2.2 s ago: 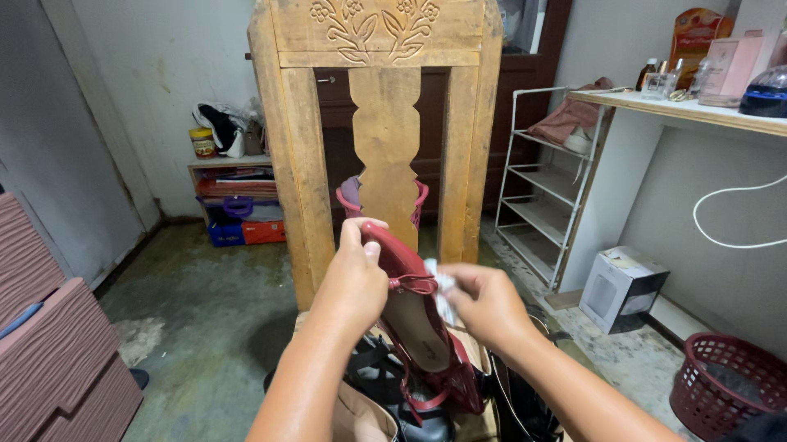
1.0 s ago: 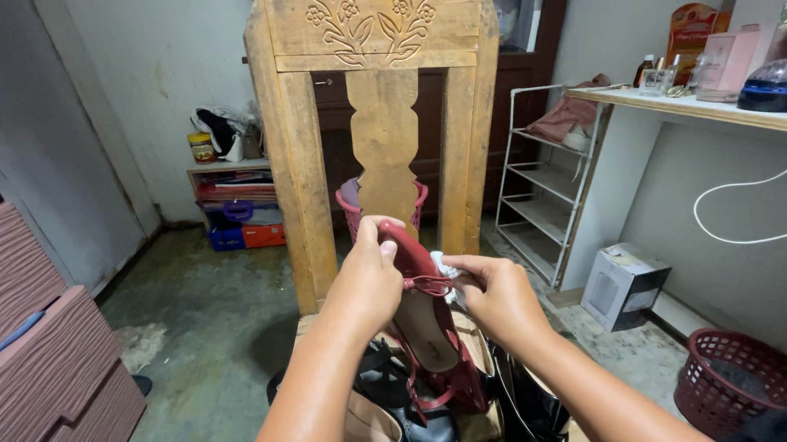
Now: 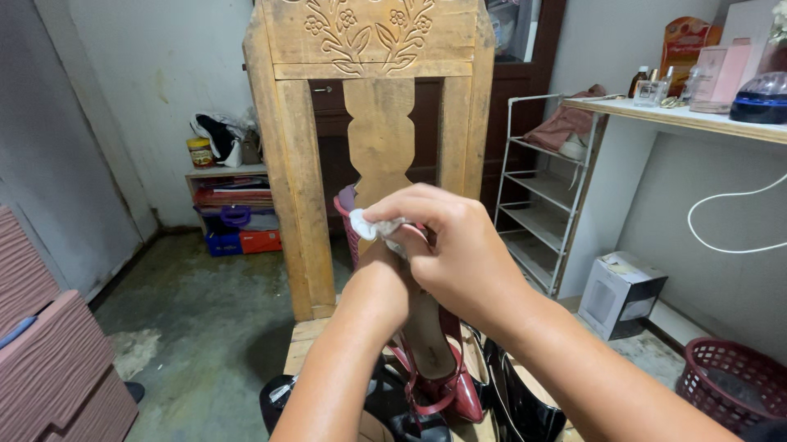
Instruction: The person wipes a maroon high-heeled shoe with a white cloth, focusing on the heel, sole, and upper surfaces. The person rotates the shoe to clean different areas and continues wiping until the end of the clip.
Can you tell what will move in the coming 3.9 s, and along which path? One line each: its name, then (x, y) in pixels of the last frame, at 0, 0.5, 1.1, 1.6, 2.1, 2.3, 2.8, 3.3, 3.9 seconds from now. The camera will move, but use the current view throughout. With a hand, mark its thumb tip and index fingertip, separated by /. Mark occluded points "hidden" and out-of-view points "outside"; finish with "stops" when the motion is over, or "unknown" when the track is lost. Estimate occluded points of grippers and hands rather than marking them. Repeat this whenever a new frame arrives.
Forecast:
maroon high-heeled shoe: (427, 319) (433, 319) (452, 317) (451, 319) (445, 315) (441, 309) (447, 313) (447, 315) (442, 316)
white cloth: (374, 227) (408, 224) (413, 212) (412, 226) (431, 216) (416, 233) (413, 240) (430, 233) (422, 246)
left hand: (417, 264)/(416, 250) (414, 249)/(391, 184) (425, 253)/(409, 186) (413, 240)/(399, 219) (427, 230)/(423, 193) (412, 247)/(407, 219) (420, 246)/(407, 217) (427, 230)/(422, 205) (415, 257)/(417, 224)
right hand: (398, 231)/(374, 210) (416, 233)/(405, 211) (422, 225)/(418, 206) (443, 230)/(426, 187) (458, 237)/(431, 199) (454, 235)/(431, 203) (442, 237)/(426, 208) (450, 237)/(431, 206) (452, 238)/(431, 206)

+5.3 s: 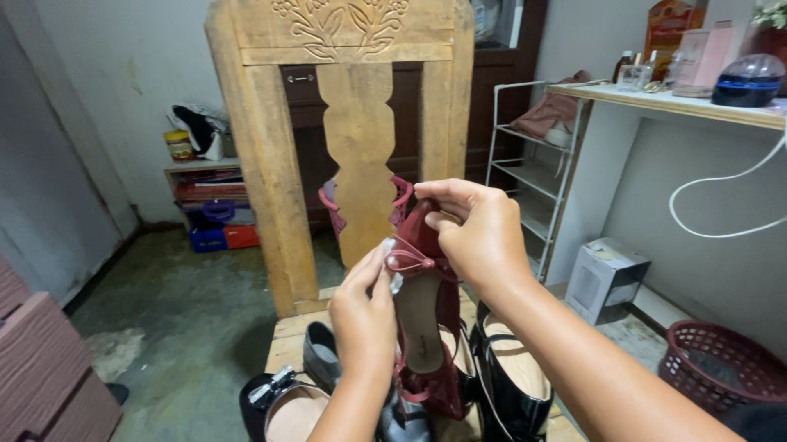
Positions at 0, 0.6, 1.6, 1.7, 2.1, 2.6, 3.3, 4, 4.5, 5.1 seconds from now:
white cloth: (392, 264) (389, 255) (403, 238) (412, 229) (395, 247) (385, 282) (388, 301) (386, 287) (391, 289) (423, 240)
left hand: (388, 260)/(383, 238) (382, 242)/(383, 231) (398, 225)/(391, 213) (407, 212)/(399, 195) (392, 239)/(385, 223) (382, 274)/(378, 260) (382, 294)/(377, 284) (384, 277)/(384, 265) (391, 283)/(386, 271) (415, 261)/(418, 242)
right hand: (431, 219)/(418, 191) (425, 223)/(402, 193) (427, 225)/(408, 193) (431, 225)/(410, 192) (432, 224)/(412, 194) (435, 226)/(415, 192) (434, 224)/(413, 191) (441, 220)/(426, 193) stops

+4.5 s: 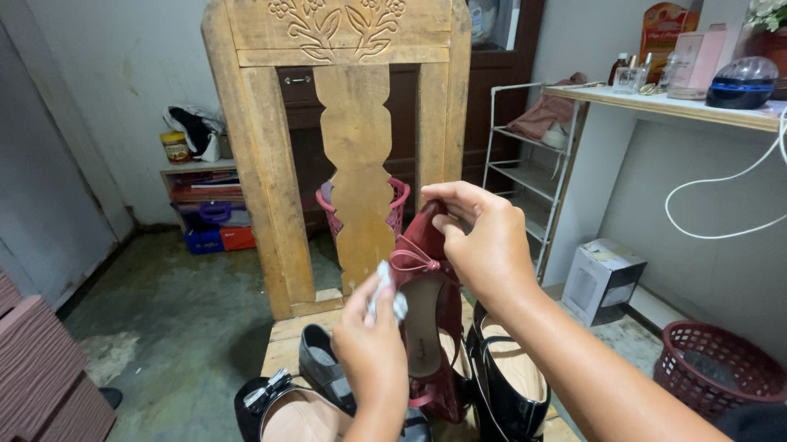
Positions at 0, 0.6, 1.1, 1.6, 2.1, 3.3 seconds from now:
white cloth: (389, 292) (421, 243) (425, 256) (423, 252) (400, 266) (379, 286)
left hand: (388, 286)/(384, 274) (412, 264)/(415, 246) (408, 268)/(416, 246) (408, 260)/(427, 232) (379, 278)/(394, 255) (370, 272)/(379, 258)

